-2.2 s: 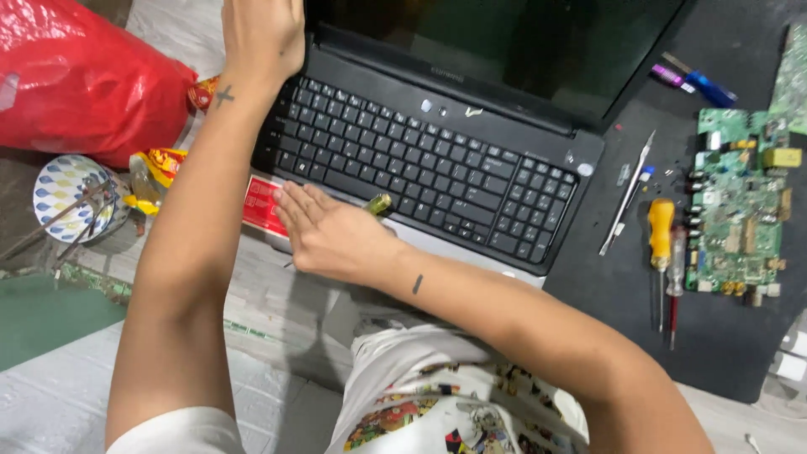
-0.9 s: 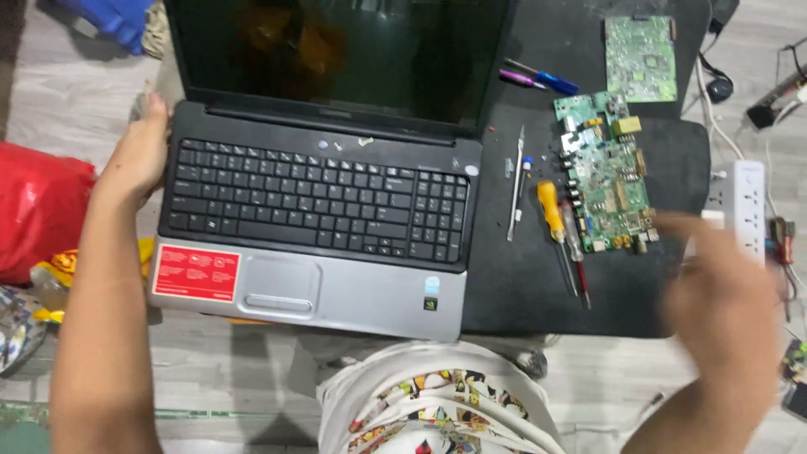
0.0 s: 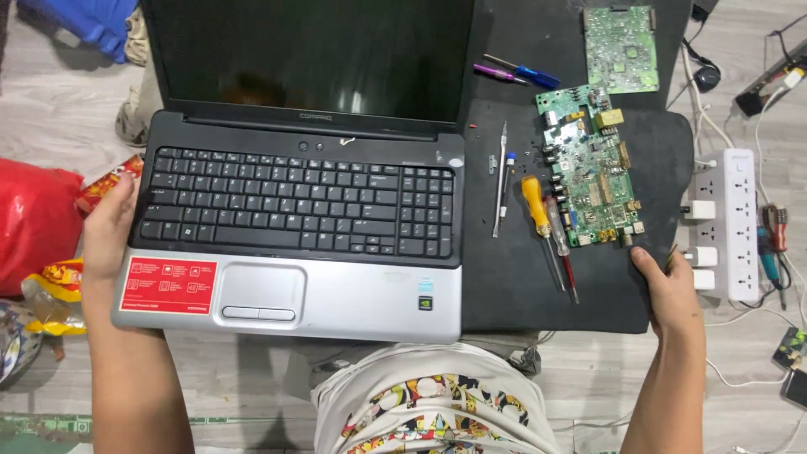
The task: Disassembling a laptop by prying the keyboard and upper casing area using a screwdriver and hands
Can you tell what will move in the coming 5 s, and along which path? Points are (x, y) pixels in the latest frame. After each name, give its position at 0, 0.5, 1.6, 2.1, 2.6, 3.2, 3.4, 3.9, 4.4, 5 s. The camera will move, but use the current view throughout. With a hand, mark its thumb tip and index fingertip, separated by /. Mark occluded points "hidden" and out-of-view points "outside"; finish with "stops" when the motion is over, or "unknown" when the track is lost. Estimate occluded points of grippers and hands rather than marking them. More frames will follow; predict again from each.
black and silver Compaq laptop: (300, 195) (314, 199) (304, 204) (284, 214) (281, 224) (292, 212) (288, 208) (310, 207) stops
translucent yellow-green screwdriver: (670, 262) (670, 267) (683, 263) (679, 273) (671, 268) (594, 259) (565, 256) (486, 247) (497, 267) (508, 278)
black work board: (523, 275) (515, 275) (518, 269) (519, 270) (504, 274) (527, 279) stops
left hand: (130, 176)/(171, 172) (163, 185)/(160, 172) (169, 180)/(174, 159) (148, 180)/(155, 157) (149, 198)/(157, 183) (152, 180)/(167, 162) (135, 172)/(156, 149) (175, 179)/(184, 158) (185, 201)/(174, 164) (402, 303)/(398, 272)
right hand: (636, 250)/(637, 245) (635, 251)/(636, 258) (627, 258)/(673, 237) (638, 257)/(685, 281) (634, 256)/(680, 265) (435, 249)/(435, 231) (443, 242)/(436, 259) (464, 229)/(463, 260) (464, 253)/(461, 218) (475, 253)/(461, 235)

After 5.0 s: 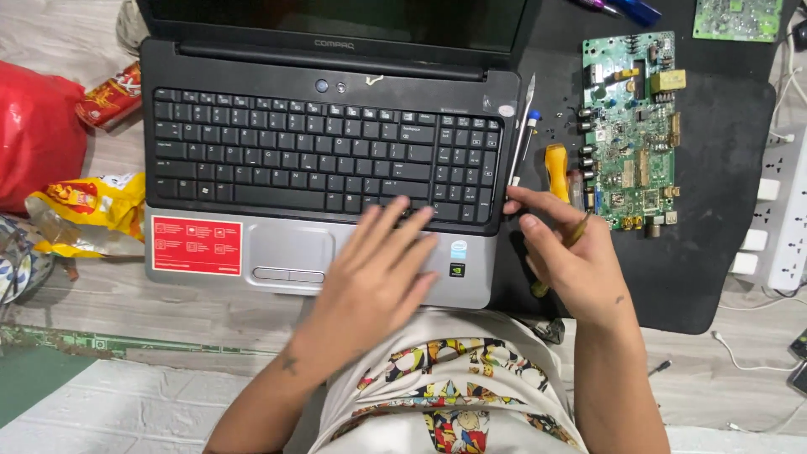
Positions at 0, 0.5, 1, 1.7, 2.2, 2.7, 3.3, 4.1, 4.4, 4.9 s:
translucent yellow-green screwdriver: (561, 252) (555, 249) (573, 253) (516, 263) (505, 255) (505, 263) (486, 261) (498, 284) (501, 289) (490, 291)
left hand: (433, 272)/(431, 237) (443, 253)/(442, 219) (443, 252)/(444, 223) (462, 227)/(447, 225) (461, 231)/(448, 221) (451, 226)/(450, 219) (448, 234)/(453, 223) stops
right hand: (524, 220)/(507, 195) (520, 216)/(504, 184) (535, 226)/(528, 180) (527, 284)/(516, 246) (544, 295)/(513, 245) (516, 290)/(508, 247) (489, 291)/(490, 245) (494, 328)/(488, 300) (507, 330)/(496, 327) (488, 321)/(491, 322)

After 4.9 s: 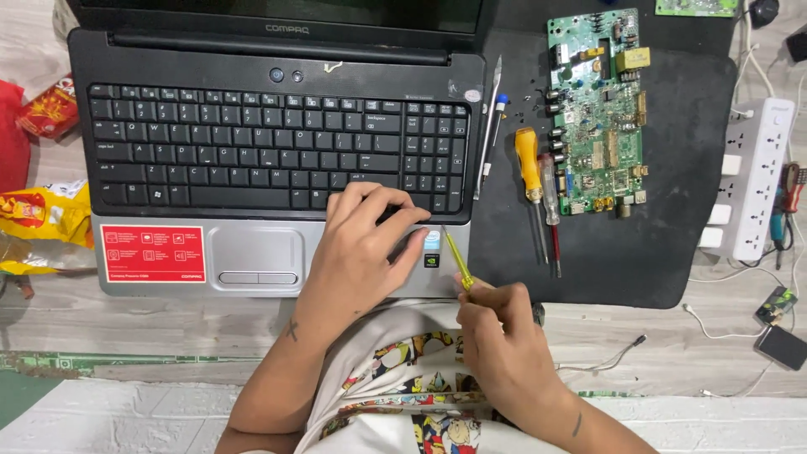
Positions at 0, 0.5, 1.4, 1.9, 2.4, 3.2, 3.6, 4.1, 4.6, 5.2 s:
translucent yellow-green screwdriver: (468, 282) (486, 246) (471, 290) (435, 296) (438, 294) (454, 298) (488, 299) (494, 296) (495, 294) (472, 293)
left hand: (423, 227)/(424, 217) (425, 230)/(422, 213) (420, 225)/(423, 214) (428, 202)/(434, 158) (506, 92)/(481, 73) (461, 104)/(467, 77) (428, 224)/(421, 216) (426, 204)/(426, 214) (438, 216)/(431, 215) (404, 218)/(402, 206)
right hand: (467, 313)/(470, 313) (456, 258)/(488, 239) (453, 302)/(451, 281) (421, 327)/(415, 306) (422, 327)/(417, 309) (434, 318)/(436, 305) (485, 336)/(483, 319) (495, 332)/(491, 318) (498, 330)/(493, 317) (463, 323)/(462, 312)

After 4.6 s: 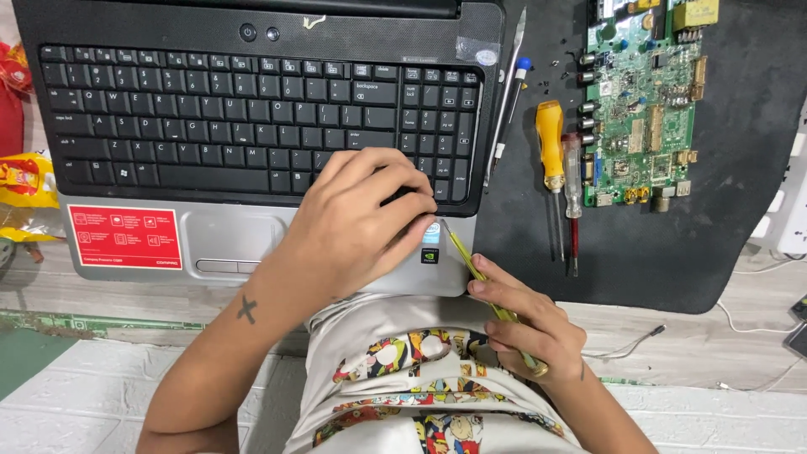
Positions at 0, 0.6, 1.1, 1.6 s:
translucent yellow-green screwdriver: (496, 301) (471, 296) (449, 287) (451, 282)
left hand: (433, 214)/(425, 212) (393, 215)/(391, 201) (362, 216)/(354, 201) (357, 216)/(353, 200)
right hand: (496, 342)/(492, 325) (459, 328)/(458, 318) (444, 316)/(443, 281) (444, 307)/(435, 304)

